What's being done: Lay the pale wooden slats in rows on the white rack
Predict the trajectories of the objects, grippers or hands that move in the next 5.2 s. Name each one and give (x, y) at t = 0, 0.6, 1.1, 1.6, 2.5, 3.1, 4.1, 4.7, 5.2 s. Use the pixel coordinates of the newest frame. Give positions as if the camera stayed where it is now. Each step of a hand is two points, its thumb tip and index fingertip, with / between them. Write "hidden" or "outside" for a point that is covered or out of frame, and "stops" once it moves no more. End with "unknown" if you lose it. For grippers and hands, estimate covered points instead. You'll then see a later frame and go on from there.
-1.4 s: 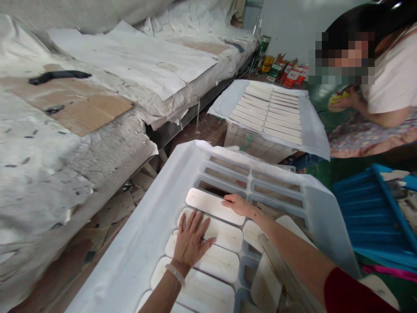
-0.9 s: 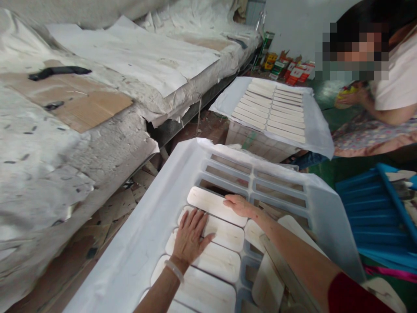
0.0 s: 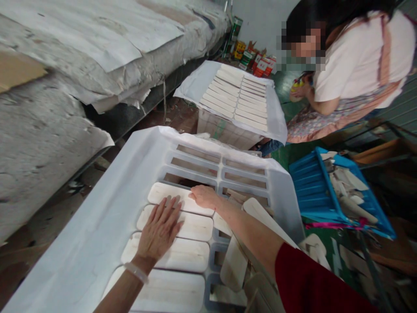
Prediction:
pale wooden slat: (270, 226) (270, 226) (270, 226) (291, 237) (179, 170) (188, 173) (187, 179) (189, 179) (190, 180)
left hand: (182, 222)/(181, 203) (187, 214)/(187, 197) (189, 216)/(189, 198) (190, 217)/(191, 199) (183, 210)/(181, 193) (183, 210)/(176, 191) (178, 206)/(172, 190) (180, 205)/(173, 189) (180, 202)/(180, 185)
right hand: (189, 195)/(193, 197) (198, 207)/(196, 197) (207, 215)/(203, 200) (282, 242)/(284, 237) (210, 174)/(212, 177) (208, 176)/(209, 180) (195, 174)/(195, 177) stops

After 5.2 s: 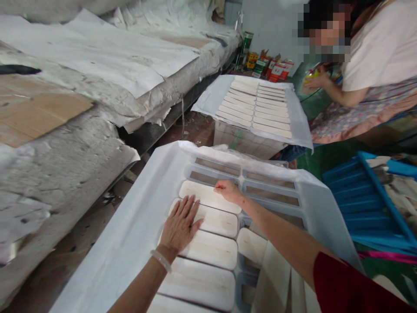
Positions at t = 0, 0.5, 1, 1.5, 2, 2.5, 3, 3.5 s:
pale wooden slat: hidden hidden hidden hidden hidden (273, 279) (280, 286) (297, 308)
left hand: (201, 222)/(199, 202) (200, 222)/(199, 201) (200, 221)/(197, 201) (200, 222)/(197, 202) (202, 220)/(199, 202) (205, 209)/(201, 197) (209, 213)/(208, 197) (225, 247)/(216, 220)

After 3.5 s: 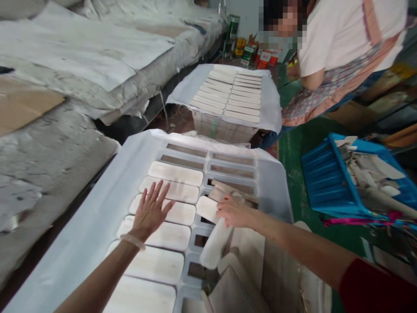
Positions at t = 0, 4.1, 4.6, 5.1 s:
left hand: (173, 202)/(169, 185) (204, 145)/(201, 149) (200, 146)/(197, 150) (191, 159)/(184, 155)

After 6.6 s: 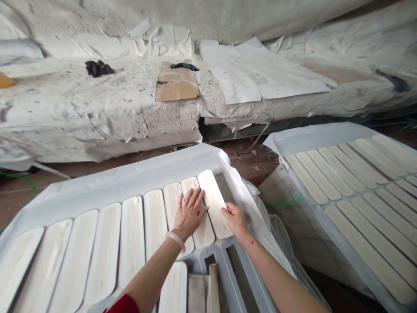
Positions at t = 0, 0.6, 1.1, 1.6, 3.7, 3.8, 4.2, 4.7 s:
pale wooden slat: (215, 203) (215, 204) (215, 204) (215, 204) (224, 203) stops
pale wooden slat: hidden hidden hidden hidden hidden (290, 273) (254, 198) (246, 189)
left hand: (206, 208)/(203, 192) (207, 207)/(202, 190) (207, 207)/(202, 189) (207, 207)/(203, 189) (216, 209)/(215, 195) (216, 206)/(214, 195) (217, 194)/(214, 185) (217, 194)/(215, 181)

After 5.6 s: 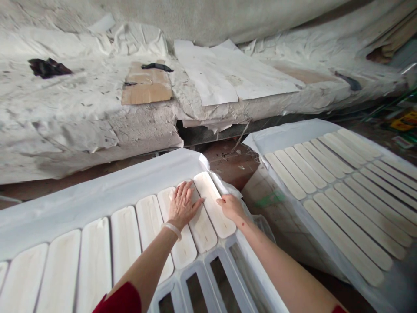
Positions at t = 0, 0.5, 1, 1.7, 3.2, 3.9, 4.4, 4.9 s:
left hand: (202, 198)/(196, 189) (202, 198)/(199, 185) (205, 201)/(203, 186) (200, 211)/(198, 194) unknown

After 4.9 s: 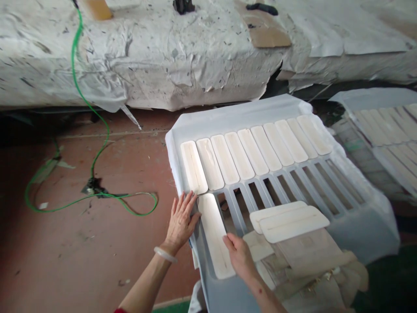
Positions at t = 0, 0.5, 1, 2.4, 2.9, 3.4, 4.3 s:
pale wooden slat: (216, 236) (214, 238) (215, 239) hidden (225, 228) stops
pale wooden slat: (295, 224) (295, 224) (295, 224) (282, 232) (311, 158) (298, 146) (298, 146)
pale wooden slat: (277, 213) (277, 213) (277, 213) (277, 213) (285, 183) (274, 180) (243, 236)
left hand: (197, 213)/(196, 197) (198, 220)/(199, 204) (213, 231)/(213, 211) unknown
right hand: (224, 236)/(228, 250) (221, 238)/(223, 249) (223, 237)/(224, 243) (309, 241)/(304, 225) (350, 164)/(351, 154) (308, 199)/(310, 185) (271, 253)/(273, 270)

